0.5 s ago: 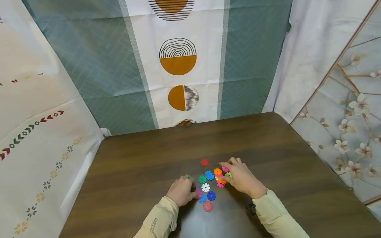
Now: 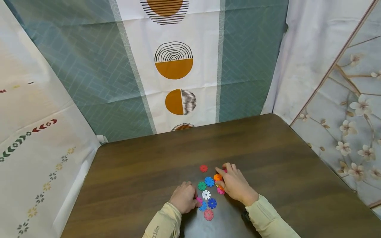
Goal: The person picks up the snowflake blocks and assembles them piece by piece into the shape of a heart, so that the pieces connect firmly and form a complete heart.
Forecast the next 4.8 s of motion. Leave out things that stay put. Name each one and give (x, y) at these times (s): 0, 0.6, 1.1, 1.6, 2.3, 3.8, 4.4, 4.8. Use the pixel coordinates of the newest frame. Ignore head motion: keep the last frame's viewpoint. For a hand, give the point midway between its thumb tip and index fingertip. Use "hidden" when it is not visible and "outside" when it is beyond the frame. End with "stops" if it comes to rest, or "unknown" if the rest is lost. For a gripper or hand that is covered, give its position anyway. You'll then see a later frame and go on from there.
pink snowflake block: (199, 201) (199, 196) (194, 178) (195, 158) (190, 149) (196, 153) (197, 156) (196, 153)
orange snowflake block: (218, 178) (213, 175) (214, 177) (216, 169) (209, 148) (204, 152) stops
left hand: (196, 204) (197, 199) (193, 179) (193, 157) (189, 147) (196, 151) stops
right hand: (214, 177) (215, 179) (213, 181) (216, 174) (206, 151) (202, 156) (203, 159) (201, 160)

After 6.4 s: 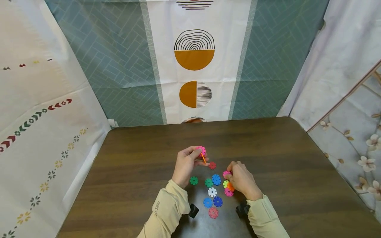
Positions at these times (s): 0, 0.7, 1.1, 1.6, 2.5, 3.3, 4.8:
pink snowflake block: (201, 151) (205, 155) (208, 157) (212, 160) (213, 159) (215, 161) (210, 153)
orange snowflake block: (204, 158) (207, 163) (209, 165) (212, 168) (212, 168) (214, 169) (217, 151)
pink snowflake block: (227, 175) (223, 158) (222, 158) (222, 159) (222, 159) (221, 160) (206, 150)
left hand: (202, 150) (205, 153) (208, 154) (211, 156) (212, 157) (215, 158) (209, 156)
right hand: (226, 176) (220, 162) (217, 161) (218, 161) (217, 162) (218, 162) (223, 186)

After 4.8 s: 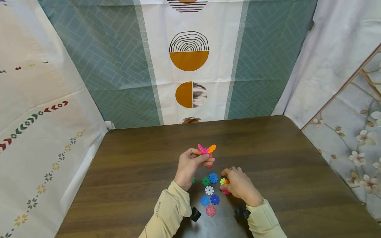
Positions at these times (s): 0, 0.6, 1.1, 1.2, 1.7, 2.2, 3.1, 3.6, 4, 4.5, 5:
pink snowflake block: (205, 151) (207, 152) (205, 153) (205, 154) (210, 157) (211, 157) (208, 156) (208, 169) (203, 166) stops
orange snowflake block: (212, 149) (213, 149) (212, 151) (213, 152) (217, 156) (218, 156) (214, 156) (214, 162) (207, 160) stops
pink snowflake block: (201, 147) (201, 147) (201, 150) (201, 151) (206, 154) (206, 154) (204, 152) (201, 161) (199, 166) stops
orange snowflake block: (227, 182) (226, 169) (225, 157) (226, 155) (226, 151) (224, 153) (220, 153) (217, 156) (212, 153) stops
left hand: (205, 154) (204, 154) (206, 152) (207, 154) (211, 157) (212, 157) (209, 156) (215, 157) (209, 153) stops
right hand: (220, 184) (222, 182) (223, 156) (224, 154) (225, 149) (222, 150) (218, 151) (218, 154) (225, 166) (231, 177) (231, 176)

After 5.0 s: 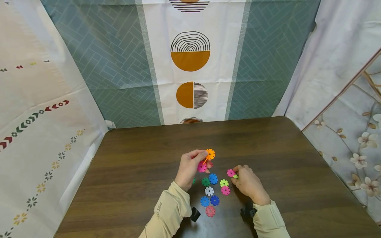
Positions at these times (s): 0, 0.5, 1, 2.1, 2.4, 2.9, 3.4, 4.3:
lime green snowflake block: (236, 176) (232, 164) (222, 160) (219, 160) (218, 159) (217, 159) stops
right hand: (232, 177) (227, 165) (221, 162) (217, 161) (217, 161) (216, 162) (220, 163) (228, 176)

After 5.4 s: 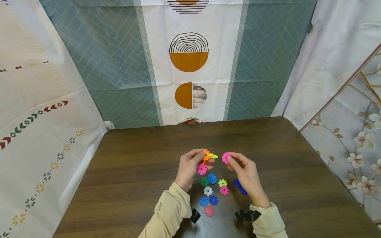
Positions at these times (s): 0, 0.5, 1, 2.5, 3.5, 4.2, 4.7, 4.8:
pink snowflake block: (227, 158) (223, 158) (222, 158) (223, 157) (219, 159) (213, 154) stops
right hand: (225, 158) (222, 157) (221, 157) (222, 156) (220, 158) (234, 180) stops

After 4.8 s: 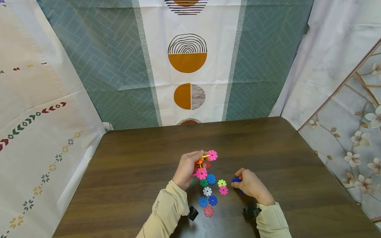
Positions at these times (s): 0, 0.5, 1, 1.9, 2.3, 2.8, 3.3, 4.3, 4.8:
dark blue snowflake block: (236, 180) (230, 165) (223, 160) stops
left hand: (205, 154) (205, 155) (205, 155) (206, 155) (208, 153) (207, 153) (207, 153) (208, 153) (212, 153)
right hand: (233, 181) (226, 166) (223, 162) stops

